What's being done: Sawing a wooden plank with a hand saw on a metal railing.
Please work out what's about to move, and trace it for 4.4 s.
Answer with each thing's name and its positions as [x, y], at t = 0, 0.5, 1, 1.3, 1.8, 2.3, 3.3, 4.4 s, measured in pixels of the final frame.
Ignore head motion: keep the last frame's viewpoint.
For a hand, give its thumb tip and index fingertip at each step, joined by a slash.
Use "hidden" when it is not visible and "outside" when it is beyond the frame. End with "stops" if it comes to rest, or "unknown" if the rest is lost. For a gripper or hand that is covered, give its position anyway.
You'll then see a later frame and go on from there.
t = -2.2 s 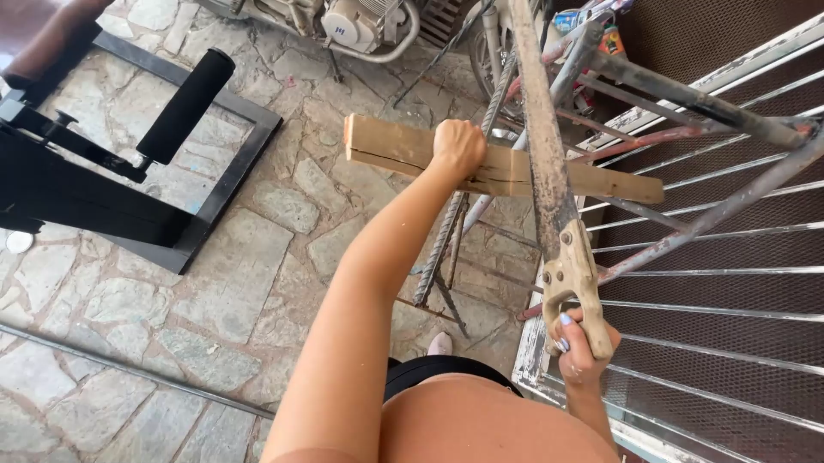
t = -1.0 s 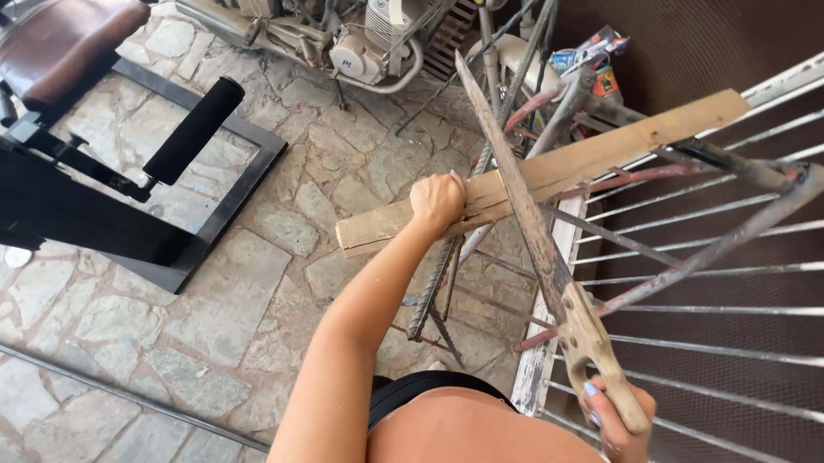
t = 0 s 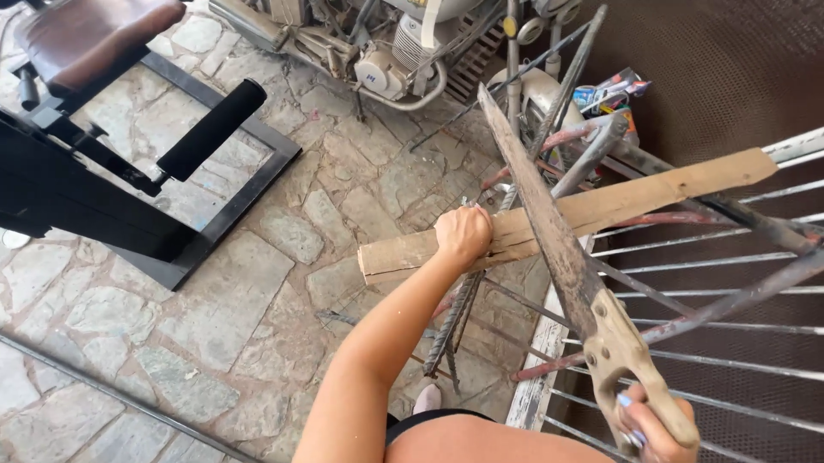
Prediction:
hand saw with wooden handle: [570, 268] [555, 232] [551, 226] [551, 223] [551, 231] [572, 276] [558, 237] [570, 265]
right hand: [628, 401]/[626, 410] [595, 360]/[597, 381] [588, 336]/[589, 361] [593, 324]/[585, 312] [595, 343]/[584, 347] [625, 421]/[627, 425] [605, 338]/[604, 364] [628, 405]/[626, 412]

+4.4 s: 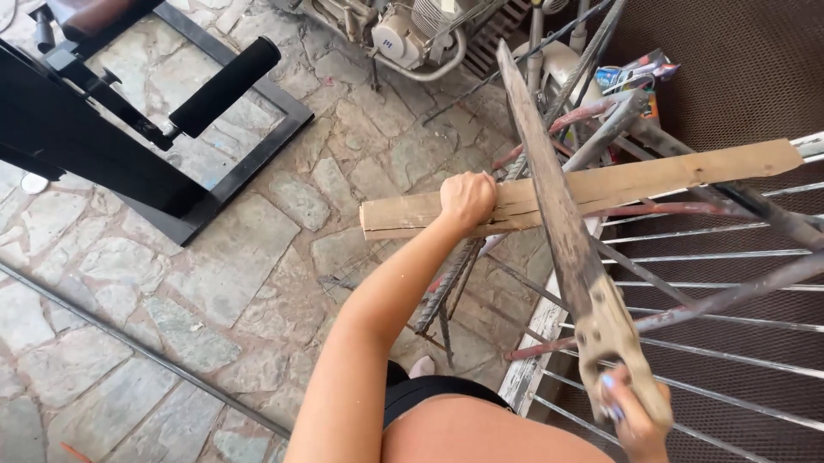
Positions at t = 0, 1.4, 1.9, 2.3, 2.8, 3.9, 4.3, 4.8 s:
hand saw with wooden handle: [568, 239] [543, 188] [556, 206] [550, 198] [564, 237] [553, 216] [552, 218] [562, 231]
long wooden plank: [578, 193] [563, 197] [572, 194] [568, 198] [566, 199] [565, 199] [563, 198] [558, 198]
right hand: [610, 379]/[608, 385] [573, 316]/[573, 329] [585, 333]/[584, 352] [571, 314]/[571, 341] [598, 371]/[603, 389] [590, 330]/[589, 355] [589, 343]/[591, 359] [597, 366]/[603, 388]

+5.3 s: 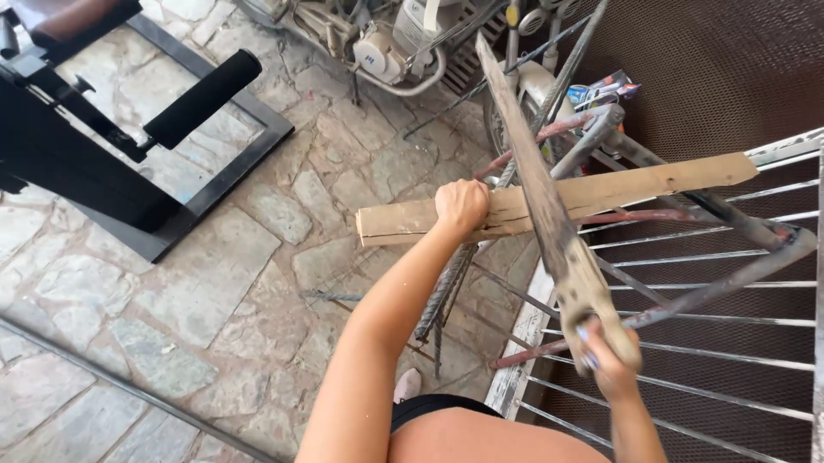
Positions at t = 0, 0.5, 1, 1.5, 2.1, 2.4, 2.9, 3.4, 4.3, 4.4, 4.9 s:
hand saw with wooden handle: [551, 219] [545, 199] [547, 222] [556, 252] [544, 207] [544, 205] [544, 199] [515, 198] [553, 186] [555, 185] [555, 196]
long wooden plank: [556, 201] [551, 201] [553, 194] [554, 200] [553, 200] [555, 198] [565, 202] [545, 204] [538, 214] [537, 213] [531, 212]
left hand: [477, 187]/[478, 201] [475, 190]/[477, 197] [475, 180]/[474, 194] [472, 187]/[474, 200] [476, 182]/[471, 198] [476, 181]/[473, 202] [473, 185]/[471, 199] [470, 178]/[459, 187] [456, 274]/[440, 225] stops
right hand: [586, 330]/[586, 332] [577, 312]/[583, 322] [584, 345]/[575, 362] [590, 387]/[591, 392] [576, 327]/[576, 339] [572, 314]/[563, 292] [568, 304]/[569, 271] [517, 308]/[524, 316] [561, 279]/[573, 301] [561, 279]/[575, 302] [552, 294]/[563, 316]

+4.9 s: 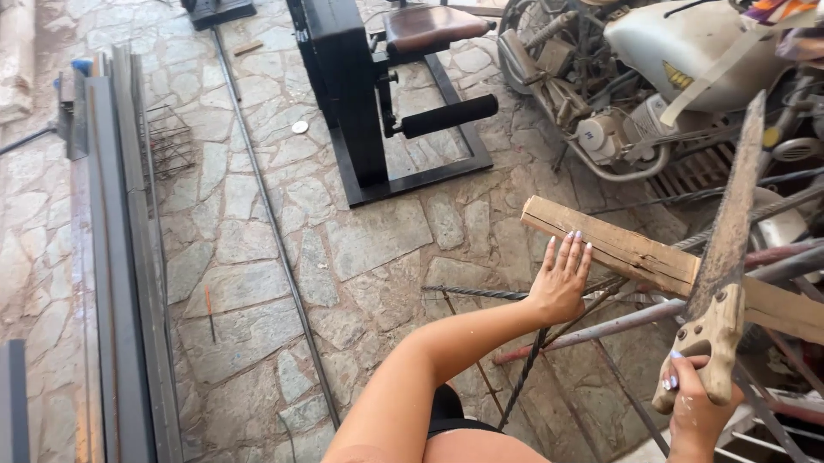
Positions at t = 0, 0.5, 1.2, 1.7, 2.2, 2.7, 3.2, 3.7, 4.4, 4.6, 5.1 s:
hand saw with wooden handle: [724, 255] [707, 258] [725, 257] [724, 255] [729, 261] [728, 259] [728, 259] [729, 258] [728, 258] [712, 277] [713, 312]
right hand: [675, 352]/[677, 375] [667, 355]/[667, 378] [710, 357]/[723, 381] [709, 360]/[725, 384] [716, 365]/[732, 387] [715, 363]/[730, 388] [714, 362]/[727, 389] [710, 362]/[726, 389] [710, 367]/[727, 391] [690, 367]/[702, 397] [683, 435]/[686, 443]

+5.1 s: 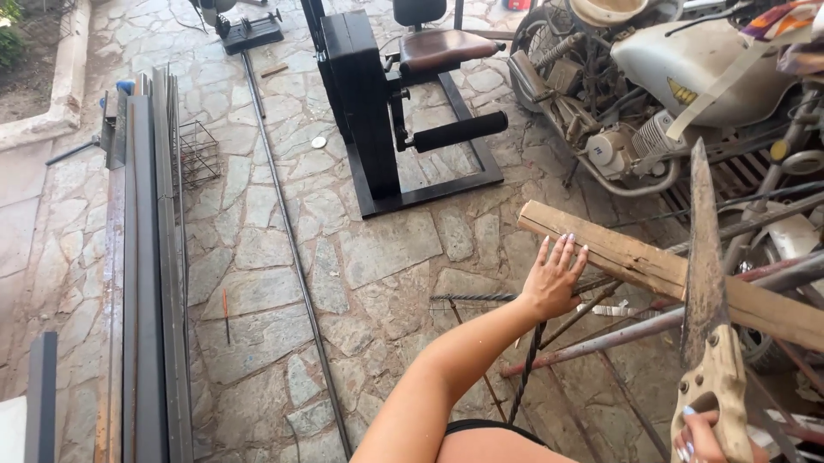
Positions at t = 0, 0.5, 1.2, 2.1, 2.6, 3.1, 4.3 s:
hand saw with wooden handle: [706, 306] [709, 289] [707, 332] [698, 323] [694, 312] [695, 308] [689, 317]
long wooden plank: [684, 279] [684, 274] [735, 291] [683, 274] stops
left hand: [586, 298]/[588, 247] [585, 296]/[588, 245] [589, 295]/[583, 247] [592, 283]/[582, 245] stops
right hand: [677, 429]/[680, 436] [687, 381]/[690, 409] [685, 440]/[686, 459] [676, 424]/[671, 447] [666, 424]/[681, 403] [670, 402]/[666, 425] [635, 447]/[642, 427]

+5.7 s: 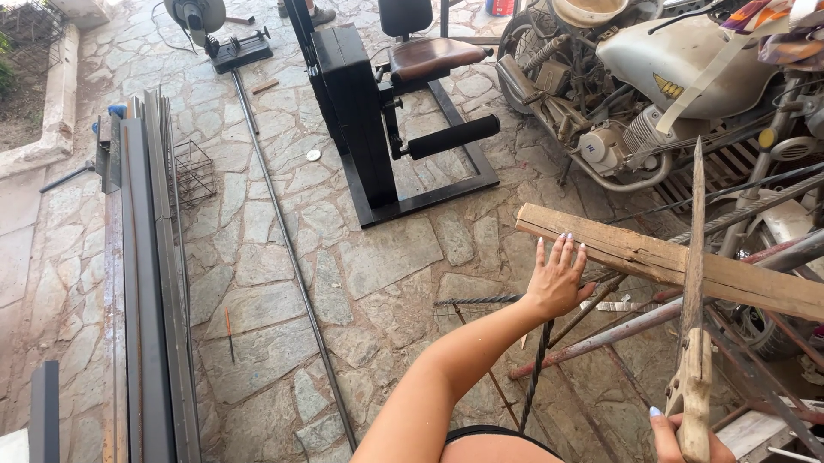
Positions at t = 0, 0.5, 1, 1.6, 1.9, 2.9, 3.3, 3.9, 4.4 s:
right hand: [648, 434]/[649, 412] [649, 432]/[649, 408] [652, 432]/[640, 427] [648, 434]/[638, 430] [650, 436]/[640, 427] [647, 437]/[639, 422] [641, 430]/[643, 431] [640, 433]/[643, 425] [636, 438]/[638, 410]

